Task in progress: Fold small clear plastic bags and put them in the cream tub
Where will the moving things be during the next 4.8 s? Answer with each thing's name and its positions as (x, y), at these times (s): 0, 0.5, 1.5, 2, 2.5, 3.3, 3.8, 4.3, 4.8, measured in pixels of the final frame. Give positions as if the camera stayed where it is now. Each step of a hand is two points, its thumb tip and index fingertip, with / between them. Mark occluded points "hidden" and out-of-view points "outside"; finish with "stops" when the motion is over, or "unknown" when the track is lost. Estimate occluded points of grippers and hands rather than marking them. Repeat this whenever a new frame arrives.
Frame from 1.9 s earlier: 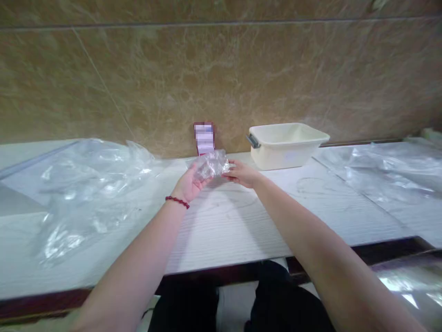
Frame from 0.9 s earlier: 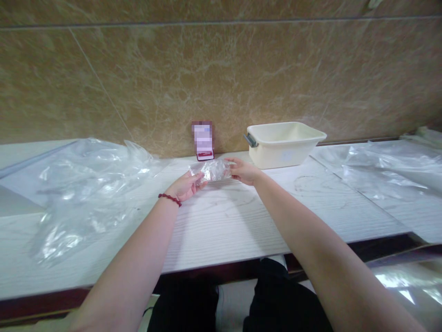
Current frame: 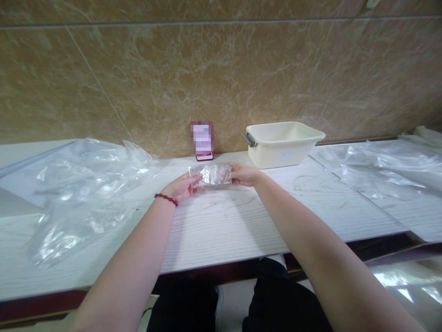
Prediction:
small clear plastic bag: (211, 174) (211, 175) (220, 183) (222, 183) (221, 182) (212, 186) (207, 189) (209, 188) (211, 187)
left hand: (202, 176)/(203, 173) (197, 166)/(198, 170) (218, 185)/(218, 179) (219, 185)/(218, 177) (218, 185)/(217, 177) (214, 188)/(214, 176) (196, 183)/(195, 177) (223, 183)/(219, 175) (213, 186)/(207, 178)
right hand: (223, 178)/(218, 167) (223, 179)/(220, 172) (224, 187)/(224, 185) (228, 177)/(228, 177) (225, 169)/(221, 165) (209, 181)/(212, 173) (214, 182)/(216, 173) (217, 191)/(216, 174) (216, 183)/(217, 173)

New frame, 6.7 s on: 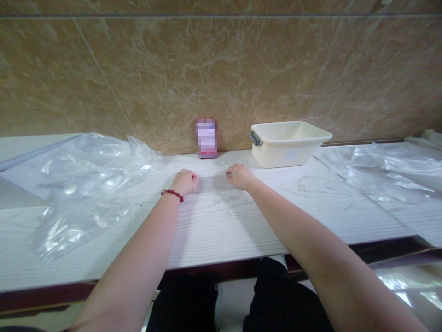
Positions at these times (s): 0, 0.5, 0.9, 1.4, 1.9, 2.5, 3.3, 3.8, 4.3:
small clear plastic bag: (211, 184) (211, 181) (212, 181) (213, 182) (215, 177) (213, 177) (218, 174) (220, 170) (229, 161)
left hand: (196, 177)/(196, 180) (198, 173)/(198, 173) (206, 175)/(203, 167) (211, 173)/(207, 164) (208, 163)/(207, 158) (211, 166)/(211, 169) (215, 175)/(217, 172) (216, 178)/(219, 169) (215, 175)/(218, 167)
right hand: (227, 177)/(226, 174) (227, 178)/(226, 174) (226, 178)/(226, 174) (219, 167)/(220, 170) (214, 172)/(216, 175) (215, 170)/(216, 173) (220, 171)/(221, 173) (222, 169)/(222, 170) (230, 157)/(233, 159)

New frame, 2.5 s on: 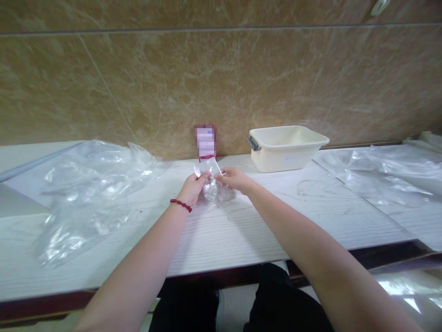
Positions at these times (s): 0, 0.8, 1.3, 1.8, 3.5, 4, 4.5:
small clear plastic bag: (213, 183) (217, 179) (219, 176) (228, 167) hidden hidden hidden
left hand: (210, 173)/(211, 175) (214, 181)/(217, 178) stops
right hand: (214, 176)/(215, 179) (220, 176)/(220, 178) (221, 174)/(221, 176) (229, 163)/(232, 165) unknown

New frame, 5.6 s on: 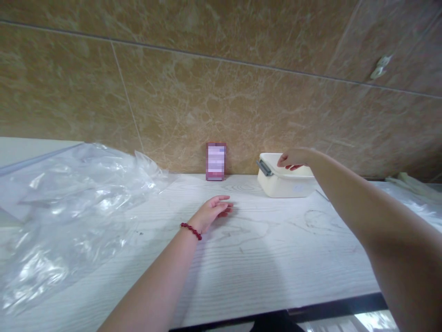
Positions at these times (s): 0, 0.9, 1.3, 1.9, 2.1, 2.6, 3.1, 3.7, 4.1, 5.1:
small clear plastic bag: hidden hidden hidden hidden hidden hidden (117, 184) (225, 223) (233, 218) (226, 224)
left hand: (228, 205)/(230, 199) (228, 205)/(230, 198) (222, 201)/(224, 197) (178, 195)/(180, 188) (153, 201)/(157, 189) (131, 196)/(126, 198) (138, 152)/(132, 155) (231, 197)/(225, 205) (241, 208)/(236, 202) (211, 217)/(205, 227)
right hand: (279, 168)/(280, 166) (232, 193)/(235, 196) (235, 194)/(239, 198) (237, 194)/(240, 198) (237, 195)/(238, 199) (237, 195)/(239, 199) (236, 196)/(238, 199) (235, 211)/(228, 196) (242, 198)/(240, 201) (250, 188)/(246, 192)

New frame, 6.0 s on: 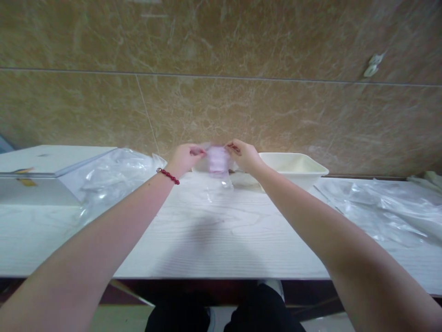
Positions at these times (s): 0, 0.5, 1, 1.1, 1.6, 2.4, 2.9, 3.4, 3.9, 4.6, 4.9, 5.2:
small clear plastic bag: (213, 173) (214, 198) (213, 211) (213, 211) (215, 218) (212, 217) stops
left hand: (207, 155)/(205, 155) (202, 218)/(206, 217) (205, 242)/(210, 239) (206, 236)/(210, 232) (206, 200)/(204, 187) (192, 198)/(191, 185) (202, 206)/(200, 189) (193, 198)/(188, 186) (183, 194)/(183, 181) (214, 209)/(215, 199) (205, 200)/(205, 192) (204, 207)/(200, 191)
right hand: (227, 150)/(224, 149) (228, 216)/(220, 213) (230, 241)/(227, 239) (229, 239)/(227, 235) (209, 213)/(208, 202) (205, 215)/(208, 201) (210, 210)/(210, 202) (208, 214)/(210, 202) (207, 214)/(210, 202) (216, 210)/(215, 199) (213, 211)/(216, 199) (212, 210)/(216, 198)

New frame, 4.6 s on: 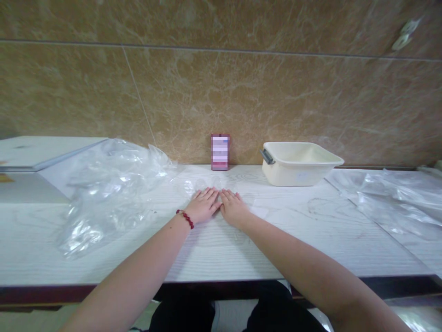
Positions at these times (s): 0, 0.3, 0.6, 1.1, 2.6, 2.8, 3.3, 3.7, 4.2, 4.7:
left hand: (219, 203)/(219, 193) (209, 193)/(208, 185) (208, 201)/(202, 184) (201, 233)/(204, 196) (242, 227)/(241, 207) (242, 227)/(242, 207) (242, 226)/(241, 208) (232, 201)/(232, 194) (230, 200)/(230, 204) (227, 204)/(228, 201)
right hand: (221, 205)/(219, 193) (218, 206)/(220, 193) (217, 205)/(220, 192) (212, 208)/(206, 194) (253, 196)/(253, 200) (254, 191)/(253, 195) (245, 200)/(245, 192) (242, 205)/(242, 198) (237, 211)/(235, 202) (244, 208)/(238, 203)

